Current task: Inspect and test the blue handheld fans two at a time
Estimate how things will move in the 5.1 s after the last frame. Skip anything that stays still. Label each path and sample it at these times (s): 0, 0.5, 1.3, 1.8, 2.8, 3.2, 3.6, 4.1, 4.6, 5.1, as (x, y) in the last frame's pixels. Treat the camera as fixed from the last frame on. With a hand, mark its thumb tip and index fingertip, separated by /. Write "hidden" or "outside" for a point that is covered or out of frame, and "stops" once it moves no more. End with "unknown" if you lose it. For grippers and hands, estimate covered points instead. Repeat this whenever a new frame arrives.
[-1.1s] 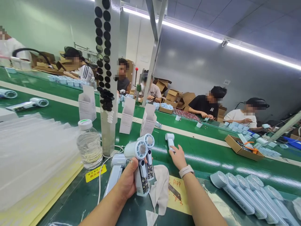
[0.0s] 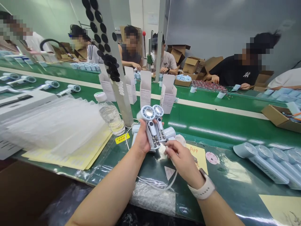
light blue handheld fan: (150, 126) (150, 128) (151, 129) (162, 137) (167, 128) (162, 127) (162, 128) (165, 129) (163, 131) (169, 131)
light blue handheld fan: (159, 122) (162, 124) (162, 124) (172, 126) (187, 131) (184, 132) (182, 135) (181, 135) (185, 135) (185, 135)
white charging cable: (160, 189) (155, 200) (155, 198) (157, 190) stops
left hand: (141, 117)/(155, 123) (140, 122)/(155, 130) (140, 123)/(156, 131) (163, 137)/(166, 131) (174, 140)/(171, 128) (170, 138)/(168, 126) (169, 135)/(167, 127) (171, 136)/(168, 129) (170, 130)/(165, 129) (167, 130)/(165, 127)
right hand: (165, 149)/(162, 147) (157, 151)/(160, 159) (164, 144)/(165, 155) (176, 140)/(171, 135) (182, 137)/(181, 133) (179, 139)/(179, 134) (179, 137)/(177, 136) (178, 138)/(177, 134) (183, 134)/(183, 134) (190, 132)/(182, 131)

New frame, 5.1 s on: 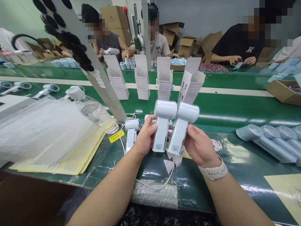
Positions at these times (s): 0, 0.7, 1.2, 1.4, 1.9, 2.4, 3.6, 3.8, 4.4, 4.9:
light blue handheld fan: (163, 124) (165, 130) (168, 128) (169, 127) (168, 126) (158, 143) (193, 122) (220, 137) (235, 139) (235, 139)
light blue handheld fan: (182, 127) (189, 132) (190, 127) (190, 126) (187, 127) (193, 139) (207, 123) (236, 133) (251, 139) (251, 139)
light blue handheld fan: (149, 120) (149, 120) (149, 120) (149, 120) (149, 120) (149, 120) (149, 120) (151, 124) (150, 117) (161, 132)
light blue handheld fan: (170, 127) (170, 127) (170, 127) (170, 127) (170, 127) (170, 127) (170, 127) (170, 127) (170, 134) (171, 134)
left hand: (160, 124)/(159, 120) (162, 122)/(171, 133) (166, 127)/(168, 123) (165, 128)/(166, 123) (166, 129)/(166, 121) (166, 146)/(166, 139) (162, 125)/(159, 117) (156, 127)/(155, 116) (159, 126)/(150, 113) (159, 121)/(168, 128)
right hand: (187, 122)/(178, 123) (192, 123)/(182, 133) (197, 121)/(190, 116) (196, 121)/(189, 115) (189, 124)/(184, 115) (190, 146)/(193, 132) (193, 136)/(203, 112) (222, 141)/(227, 125) (169, 137)/(173, 135) (173, 128)/(171, 129)

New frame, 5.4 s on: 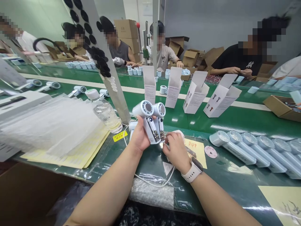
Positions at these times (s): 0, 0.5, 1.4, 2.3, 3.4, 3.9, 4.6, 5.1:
light blue handheld fan: (148, 121) (148, 123) (144, 123) (166, 132) (163, 123) stops
light blue handheld fan: (159, 121) (159, 121) (157, 120) (181, 124) (185, 126) (188, 128) stops
white charging cable: (158, 186) (156, 193) (155, 191) (157, 185) stops
left hand: (139, 114)/(154, 118) (137, 117)/(153, 126) (132, 116)/(150, 126) (164, 134)/(167, 128) (166, 133)/(167, 122) (168, 134)/(168, 124) (170, 135)/(167, 127) (169, 134)/(165, 126)
right hand: (166, 144)/(164, 146) (155, 148)/(159, 153) (161, 143)/(163, 152) (175, 137)/(172, 127) (178, 138)/(178, 129) (181, 135)/(180, 132) (181, 134)/(179, 132) (182, 132)/(180, 132)

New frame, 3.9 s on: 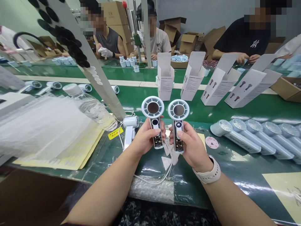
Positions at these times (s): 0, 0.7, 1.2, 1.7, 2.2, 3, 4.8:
light blue handheld fan: (155, 121) (158, 121) (156, 121) (158, 125) (161, 123) (162, 122) (134, 124)
light blue handheld fan: (179, 124) (178, 125) (180, 123) (181, 127) (181, 124) (186, 127) hidden
left hand: (161, 130)/(162, 119) (164, 130)/(161, 121) (163, 129)/(159, 121) (158, 121)/(156, 120) (163, 130)/(162, 119) (161, 123)/(166, 118) (142, 126)/(149, 125)
right hand: (176, 130)/(175, 126) (176, 128)/(175, 126) (178, 126)/(176, 126) (186, 119)/(176, 126) (186, 120)/(178, 122) (194, 119)/(186, 118) (233, 146)/(216, 143)

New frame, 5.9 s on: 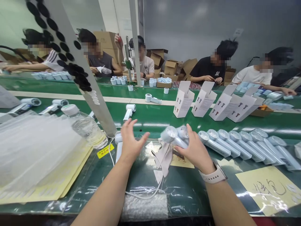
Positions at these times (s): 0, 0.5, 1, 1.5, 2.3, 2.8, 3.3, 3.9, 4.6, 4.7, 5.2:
light blue handheld fan: (119, 146) (136, 146) (134, 134) (131, 134) (127, 133) (126, 133) (129, 135) (129, 136) (130, 137) (129, 136) (134, 137)
light blue handheld fan: (174, 138) (184, 139) (188, 141) stops
light blue handheld fan: (185, 135) (194, 137) (200, 140) stops
light blue handheld fan: (129, 112) (129, 112) (129, 112) (131, 117) (136, 129) (135, 129) (138, 131) (139, 131) (138, 132) (138, 132) (142, 131)
white charging cable: (145, 198) (145, 198) (145, 198) (145, 198) (145, 198) (145, 198) (144, 205) (144, 213) (145, 210) (145, 209) (141, 207)
white wiping cloth: (163, 157) (163, 157) (163, 157) (163, 157) (144, 152) (144, 153) (140, 172) stops
left hand: (148, 132)/(136, 121) (145, 148)/(137, 134) (140, 129)/(134, 128) (130, 128)/(134, 130) (116, 123)/(132, 128) (110, 126)/(131, 130) (113, 127)/(135, 133) (112, 129)/(135, 136) (115, 128)/(136, 136) (114, 128)/(136, 133) (134, 135)/(143, 130)
right hand: (175, 146)/(185, 125) (188, 143)/(190, 133) (143, 127)/(143, 121) unknown

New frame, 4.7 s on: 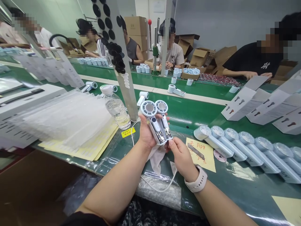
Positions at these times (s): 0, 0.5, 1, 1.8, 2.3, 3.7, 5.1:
light blue handheld fan: (153, 121) (159, 123) (163, 118) (165, 119) (163, 119) (168, 123) (177, 128)
light blue handheld fan: (164, 119) (171, 118) (193, 129) (193, 128) (191, 129) (197, 129) (204, 129)
left hand: (140, 111)/(159, 120) (158, 121)/(166, 118) (160, 113)/(167, 116) (172, 130)/(170, 118) (171, 129)/(168, 118) (170, 119)/(169, 122) (178, 131)/(178, 122)
right hand: (169, 138)/(167, 148) (178, 134)/(173, 130) (187, 129)/(184, 127) (180, 138)/(180, 129) (180, 137)/(181, 131) (194, 126)/(186, 131) (206, 126)/(200, 121)

